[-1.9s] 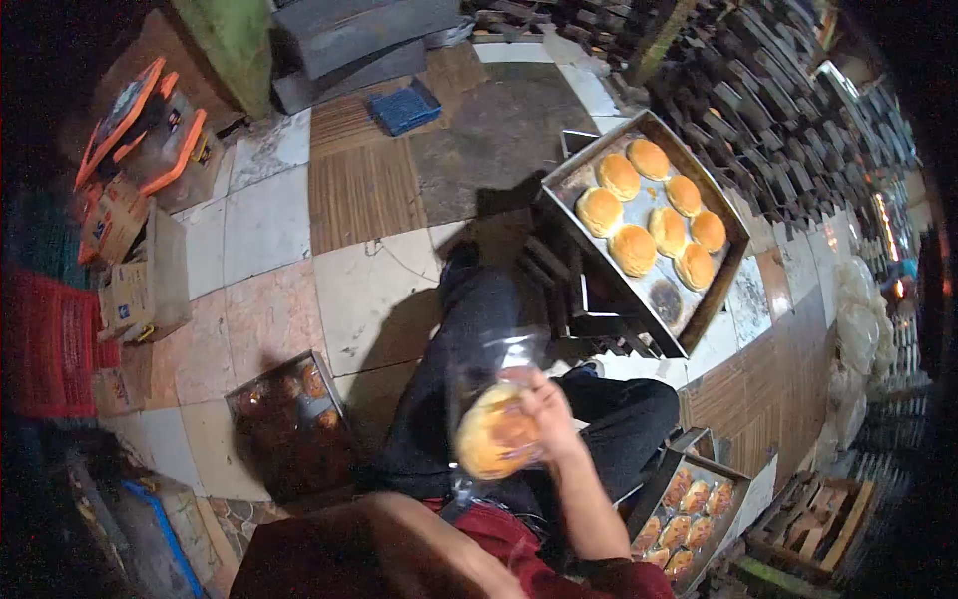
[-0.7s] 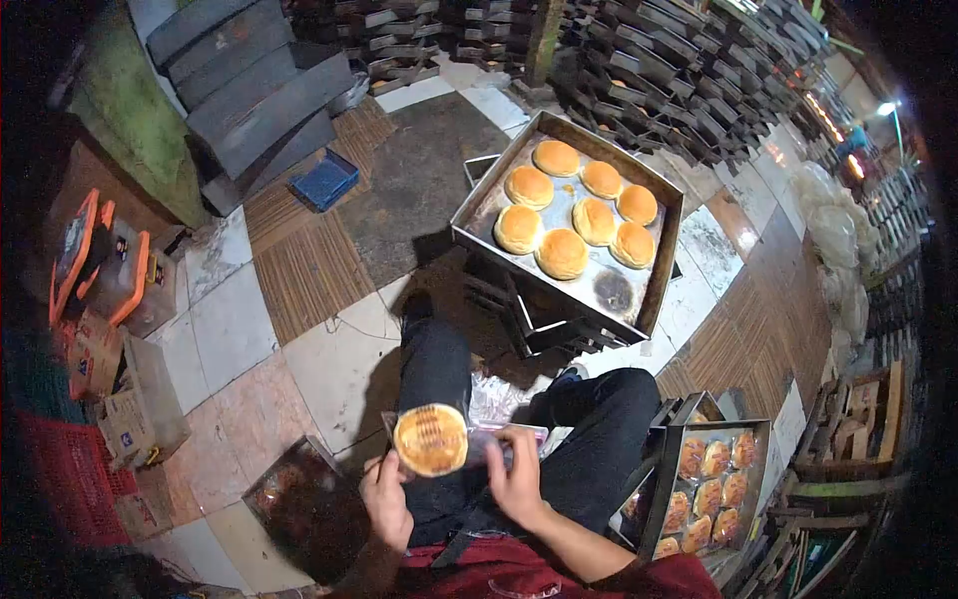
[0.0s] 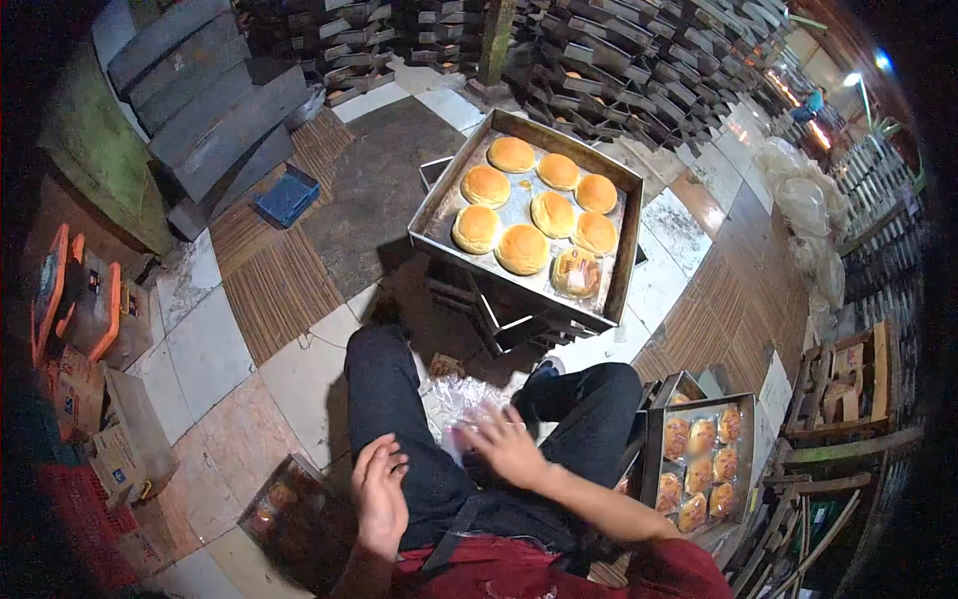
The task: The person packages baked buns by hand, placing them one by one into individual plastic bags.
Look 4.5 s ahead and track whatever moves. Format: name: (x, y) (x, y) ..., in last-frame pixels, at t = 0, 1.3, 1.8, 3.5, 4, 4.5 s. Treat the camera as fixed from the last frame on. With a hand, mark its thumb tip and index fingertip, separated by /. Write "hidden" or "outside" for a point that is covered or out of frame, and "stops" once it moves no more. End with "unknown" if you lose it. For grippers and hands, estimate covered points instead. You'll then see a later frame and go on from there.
golden baked bun: (522, 249) (522, 249) (534, 259) (417, 343) (398, 340) (402, 339)
clear printed plastic bag: hidden (439, 371) (414, 349) (443, 354) (431, 342) (423, 342)
left hand: (379, 448)/(390, 438) (339, 378)/(376, 396) (335, 377)/(376, 391) (335, 367)/(398, 328) (320, 348)/(359, 319) (315, 365)/(376, 321)
right hand: (486, 446)/(473, 430) (515, 226)/(521, 214) (530, 246)/(536, 236) (476, 489)/(466, 462) (477, 425)/(471, 416) (454, 441)/(456, 419)

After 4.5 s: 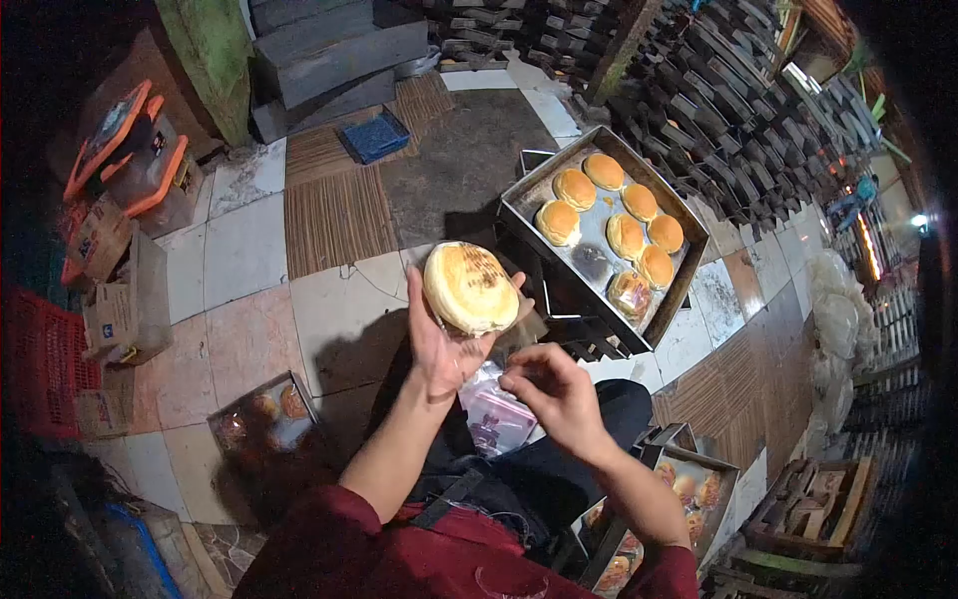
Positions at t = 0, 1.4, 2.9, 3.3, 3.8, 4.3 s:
golden baked bun: (470, 288) (441, 416) (598, 252) stops
clear printed plastic bag: (476, 304) (445, 408) (598, 252) stops
clear printed plastic bag: hidden hidden hidden (484, 421) (448, 331) (440, 254)
left hand: (404, 267)/(476, 251) (413, 368)/(410, 372) (452, 380)/(463, 371) (445, 397)/(464, 406) (358, 316)/(415, 323) (396, 277)/(405, 315)
right hand: (509, 382)/(518, 363) (471, 375)/(472, 380) (489, 426)/(485, 402) (493, 419)/(501, 418) (536, 385)/(536, 373) (579, 148)/(569, 139)

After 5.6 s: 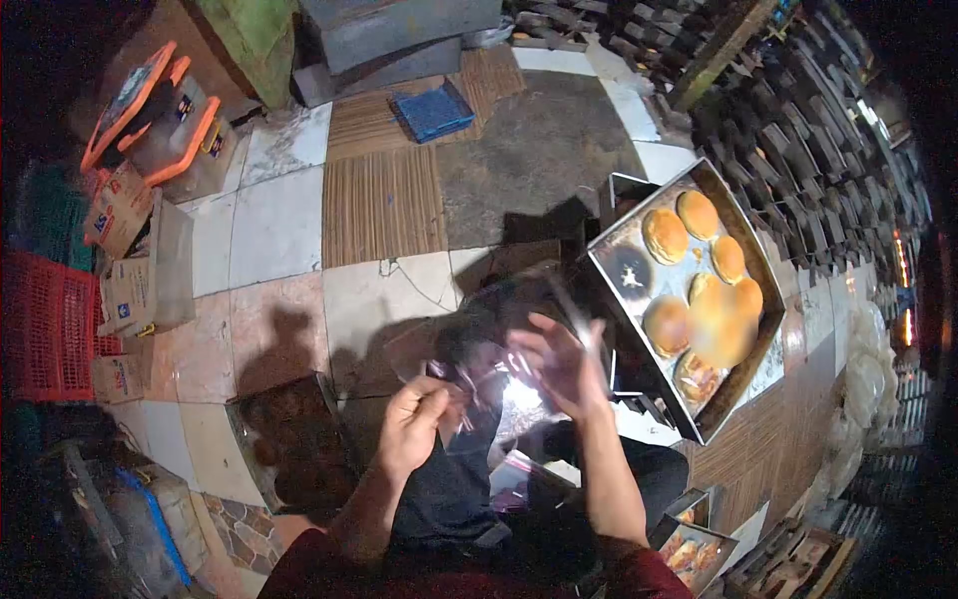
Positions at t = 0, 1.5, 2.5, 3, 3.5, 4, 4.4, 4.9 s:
golden baked bun: (721, 332) (544, 337) (623, 502) (524, 415) (519, 382) (469, 342) (487, 485) (471, 511)
clear printed plastic bag: (494, 352) (464, 358) (610, 461) (520, 400) (525, 387) (492, 356) (487, 456) (475, 501)
left hand: (437, 392)/(448, 387) (426, 380)/(438, 374) outside/(611, 551) (474, 416)/(543, 422) (412, 523)/(537, 432) (396, 447)/(475, 413) outside (445, 535)/(437, 535)
right hand: (601, 319)/(532, 319) (585, 332)/(574, 319) outside/(594, 564) (514, 550)/(518, 537) (539, 576)/(548, 564) outside/(508, 596) (507, 498)/(504, 477) (526, 540)/(526, 537)

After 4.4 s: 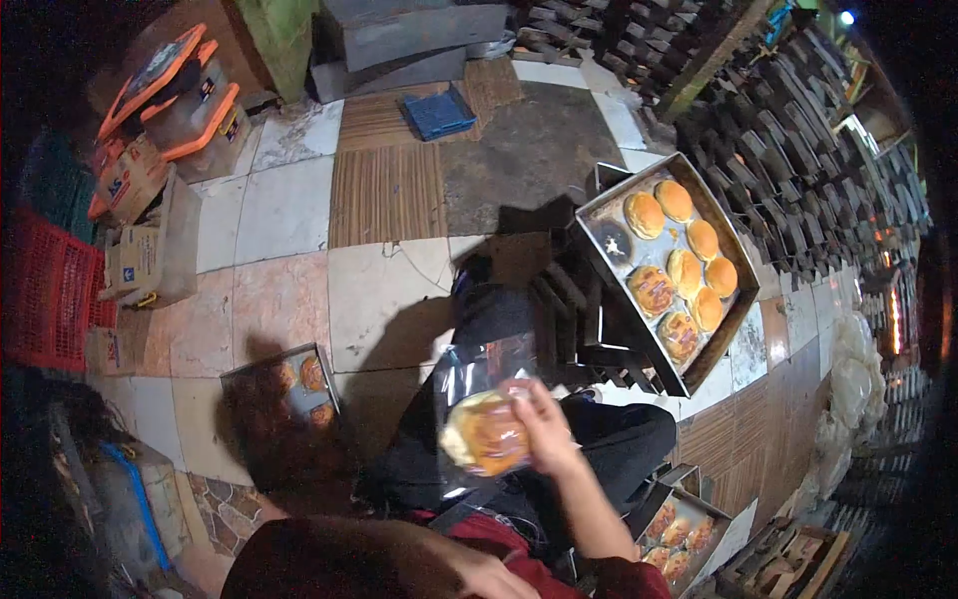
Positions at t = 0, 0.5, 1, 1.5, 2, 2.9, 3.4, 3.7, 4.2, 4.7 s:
golden baked bun: (486, 431) (471, 447) (471, 373) (587, 312) (612, 231) stops
golden baked bun: (644, 214) (644, 214) (644, 214) (644, 214) (644, 214) (644, 214) (644, 214) (644, 214) (649, 207) (625, 380)
clear printed plastic bag: (485, 409) (475, 443) (474, 374) (582, 318) (612, 231) stops
clear printed plastic bag: hidden hidden hidden hidden hidden (520, 429) (571, 330) (545, 218) (569, 253) (597, 343)
left hand: (520, 540)/(561, 532) (462, 421)/(454, 422) (444, 385)/(444, 385) (467, 413)/(483, 399) (487, 411)/(500, 403) (484, 431)/(525, 462) (534, 321)/(534, 328) (513, 240)/(523, 270) (530, 249)/(534, 275) (562, 324)/(555, 312)
right hand: (513, 409)/(509, 395) (537, 433)/(536, 433) (548, 401)/(540, 419) (627, 319)/(653, 295) (507, 452)/(501, 432) (520, 449)/(527, 442) (633, 373)/(639, 363) (687, 197)/(694, 204) (659, 196)/(666, 200) (645, 376)/(641, 359)

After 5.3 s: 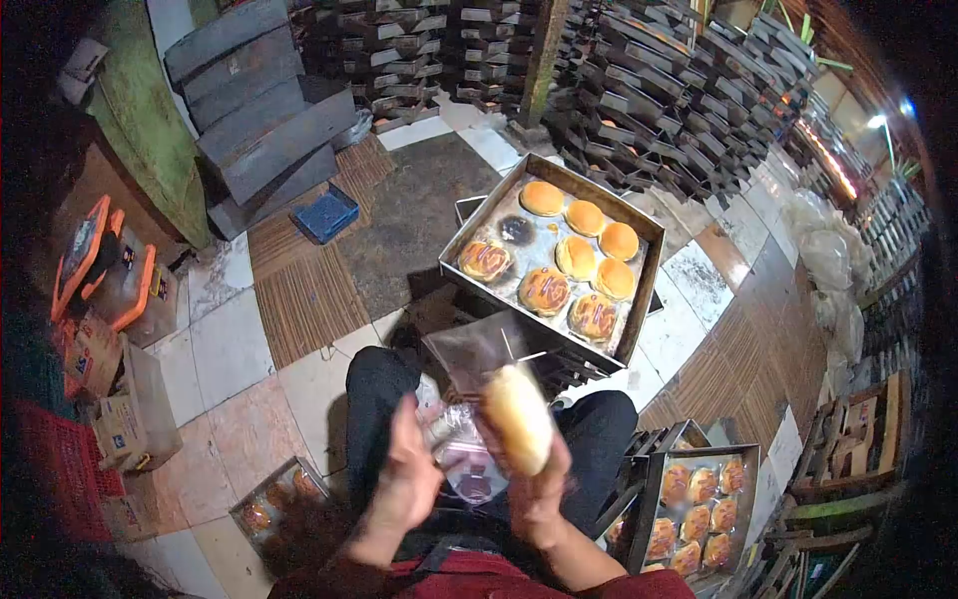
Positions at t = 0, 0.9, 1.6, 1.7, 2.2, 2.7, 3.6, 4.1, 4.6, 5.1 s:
golden baked bun: (516, 419) (404, 359) (400, 364) (404, 370) (452, 472) (450, 488) (429, 483) (519, 221) stops
clear printed plastic bag: (491, 382) (443, 372) (434, 371) (429, 377) (456, 452) (458, 487) (430, 484) (519, 221) stops
left hand: (423, 465)/(431, 408) (311, 372)/(369, 323) (312, 389)/(350, 352) (316, 379)/(352, 350) (454, 535)/(482, 515) (378, 469)/(372, 464) (381, 477)/(396, 482) (374, 472)/(379, 459) (419, 466)/(427, 459) (419, 474)/(426, 471)
right hand: (527, 510)/(519, 417) (442, 466)/(445, 453) (454, 464)/(451, 456) (465, 539)/(462, 525) (427, 468)/(433, 427) (438, 451)/(442, 453) (418, 503)/(417, 458) (499, 379)/(505, 362) (476, 485)/(468, 467) (477, 496)/(464, 477)

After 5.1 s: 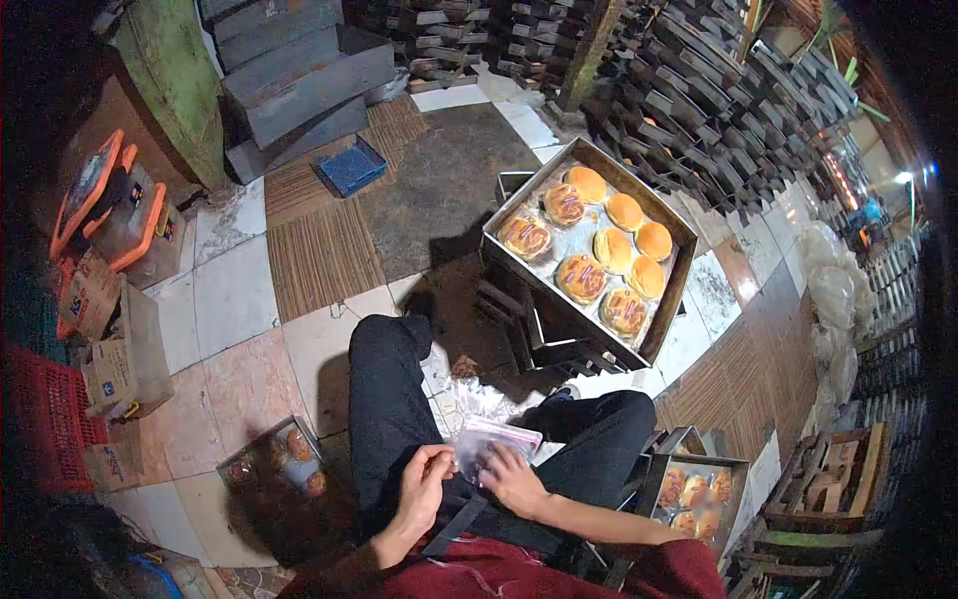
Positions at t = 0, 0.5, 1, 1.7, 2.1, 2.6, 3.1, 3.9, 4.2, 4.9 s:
golden baked bun: (612, 249) (612, 249) (612, 249) (625, 254) (534, 375) (484, 385) (452, 362) (438, 465) (438, 463) (441, 440)
clear printed plastic bag: (482, 452) (477, 442) (506, 338) (518, 294) (528, 358) (488, 399) (463, 386) (430, 446) (436, 461) (447, 440)
left hand: (445, 454)/(451, 451) (398, 396)/(467, 407) (486, 353)/(477, 373) (487, 306)/(502, 321) (499, 332)/(477, 298) (441, 357)/(509, 366) (383, 344)/(452, 322) (368, 441)/(360, 434) (408, 443)/(403, 443) (399, 451)/(401, 462)
right hand: (492, 479)/(482, 458) (532, 476)/(511, 469) (593, 315)/(591, 308) (636, 228)/(634, 237) (560, 379)/(560, 365) (487, 490)/(476, 470) (501, 457)/(512, 450) (462, 430)/(456, 434) (472, 434)/(470, 430) (480, 460)/(501, 445)

